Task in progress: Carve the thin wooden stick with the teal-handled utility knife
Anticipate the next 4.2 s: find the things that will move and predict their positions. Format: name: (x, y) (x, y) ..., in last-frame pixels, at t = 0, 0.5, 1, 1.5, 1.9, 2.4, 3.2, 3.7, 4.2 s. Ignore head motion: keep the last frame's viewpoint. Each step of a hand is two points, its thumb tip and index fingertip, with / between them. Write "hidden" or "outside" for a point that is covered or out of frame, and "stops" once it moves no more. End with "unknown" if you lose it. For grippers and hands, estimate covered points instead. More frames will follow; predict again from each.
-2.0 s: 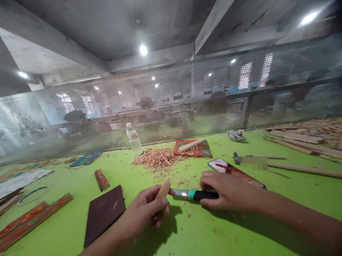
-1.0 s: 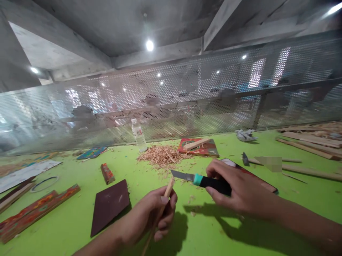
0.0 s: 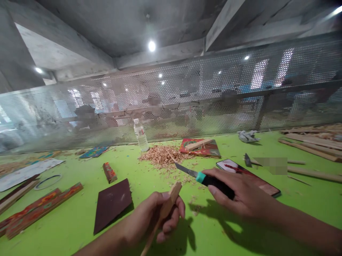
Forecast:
thin wooden stick: (162, 217) (167, 212) (171, 211) (168, 214) (169, 212) (169, 213) (164, 205) (185, 189) (198, 182)
teal and black utility knife: (206, 180) (200, 191) (196, 210) (195, 205) (198, 189) (196, 204) (207, 182) (206, 186) (209, 181)
left hand: (171, 192)/(182, 217) (186, 211)/(177, 205) (198, 221)/(183, 213) (197, 207)/(180, 218) (193, 197)/(182, 214) (197, 200)/(190, 214) (166, 176)/(175, 192) (187, 196)/(190, 183) (197, 210)/(192, 209)
right hand: (208, 185)/(199, 177) (201, 199)/(194, 190) (197, 221)/(187, 202) (198, 214)/(187, 198) (200, 197)/(192, 183) (197, 214)/(187, 197) (199, 190)/(201, 189) (199, 197)/(188, 175) (206, 189)/(195, 181)

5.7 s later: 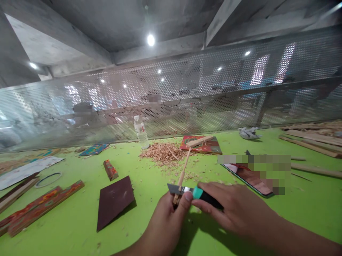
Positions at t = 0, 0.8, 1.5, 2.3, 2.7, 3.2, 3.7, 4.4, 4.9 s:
teal and black utility knife: (199, 193) (197, 196) (217, 154) (198, 188) (208, 167) (200, 186) (209, 170) (205, 171) (199, 200)
left hand: (192, 188)/(193, 204) (192, 190)/(196, 199) (188, 189)/(193, 202) (191, 191)/(196, 201) (187, 189)/(188, 207) (192, 192)/(196, 201) (184, 189)/(185, 216) (192, 196)/(197, 192) (197, 206)/(196, 211)
right hand: (193, 201)/(201, 201) (193, 205)/(203, 205) (210, 159)/(214, 166) (194, 194)/(202, 194) (206, 174)/(208, 173) (197, 193)/(200, 190) (206, 176)/(207, 175) (203, 182)/(203, 179) (197, 208)/(200, 203)

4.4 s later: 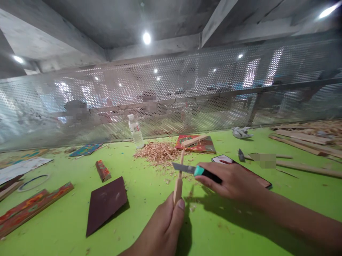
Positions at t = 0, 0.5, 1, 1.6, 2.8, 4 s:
teal and black utility knife: (199, 171) (193, 200) (196, 176) (199, 179) (191, 196) (202, 168)
left hand: (186, 197)/(192, 192) (191, 207)/(190, 211) unknown
right hand: (197, 183)/(197, 179) (191, 209)/(194, 203) (196, 189)/(193, 181) (197, 186)/(195, 182) (188, 200)/(198, 209) (197, 171)/(205, 181)

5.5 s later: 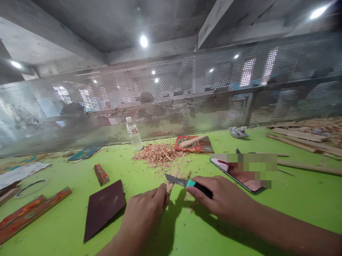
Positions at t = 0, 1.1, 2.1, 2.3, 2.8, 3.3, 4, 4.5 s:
thin wooden stick: (173, 181) (174, 178) (184, 185) (186, 184) (186, 181) (183, 188) (175, 209) (171, 212)
teal and black utility knife: (191, 184) (192, 179) (196, 179) (200, 175) (204, 167) (200, 178) (200, 182) (196, 191)
left hand: (159, 193)/(164, 196) (159, 195)/(162, 202) (157, 198)/(169, 183) (160, 197)/(169, 183) (161, 194)/(169, 180) (167, 177)/(170, 180) (177, 188)/(186, 190) (194, 210)/(191, 207)
right hand: (187, 187)/(196, 196) (189, 180)/(197, 189) (200, 186)/(192, 185) (201, 181)/(194, 180) (198, 173)/(198, 171) (191, 188)/(197, 192) (191, 191)/(200, 195) (191, 199)/(199, 201)

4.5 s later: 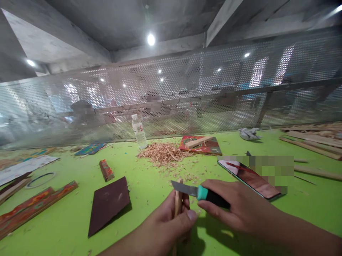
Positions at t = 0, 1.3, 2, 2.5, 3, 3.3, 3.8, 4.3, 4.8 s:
thin wooden stick: (177, 213) (175, 206) (175, 209) (176, 209) (175, 208) (175, 208) (179, 210) (177, 209) (172, 209)
teal and black utility knife: (203, 193) (200, 195) (201, 195) (200, 202) (207, 179) (209, 179) (206, 188) (201, 205) (212, 167)
left hand: (204, 214)/(198, 210) (194, 194)/(197, 206) (193, 196)/(197, 201) (196, 198)/(196, 217) (183, 189)/(187, 200) (183, 182)/(190, 190) (195, 196)/(192, 203) (195, 201)/(193, 212) (191, 196)/(181, 216)
right hand: (198, 202)/(206, 204) (196, 201)/(201, 202) (196, 204)/(203, 205) (197, 213)/(200, 210) (205, 189)/(206, 183) (204, 184)/(209, 186) (200, 195)/(206, 197) (197, 216)/(196, 202) (206, 179)/(204, 169)

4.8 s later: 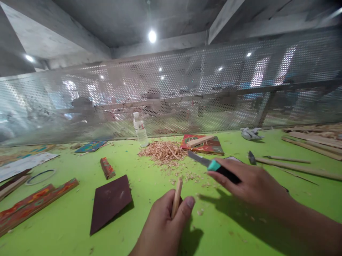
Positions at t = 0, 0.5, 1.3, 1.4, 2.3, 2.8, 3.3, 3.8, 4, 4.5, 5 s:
thin wooden stick: (175, 208) (176, 205) (183, 213) (182, 215) (181, 216) (181, 214) (182, 215) (184, 212) (184, 211) (184, 211) (185, 217)
teal and black utility knife: (215, 166) (216, 171) (212, 197) (210, 207) (210, 199) (215, 172) (205, 209) (221, 171) (218, 173) (218, 177) (210, 213)
left hand: (195, 196)/(184, 216) (190, 193)/(186, 207) (200, 207)/(198, 200) (203, 213)/(194, 192) (209, 213)/(201, 217) (204, 206)/(188, 227) (209, 216)/(203, 210) unknown
right hand: (210, 178)/(207, 168) (212, 179)/(210, 174) (212, 211)/(205, 198) (213, 220)/(202, 202) (211, 212)/(199, 193) (213, 188)/(205, 172) (206, 222)/(196, 205) (216, 182)/(209, 165) (215, 182)/(210, 172) (213, 186)/(212, 181) (214, 229)/(203, 210)

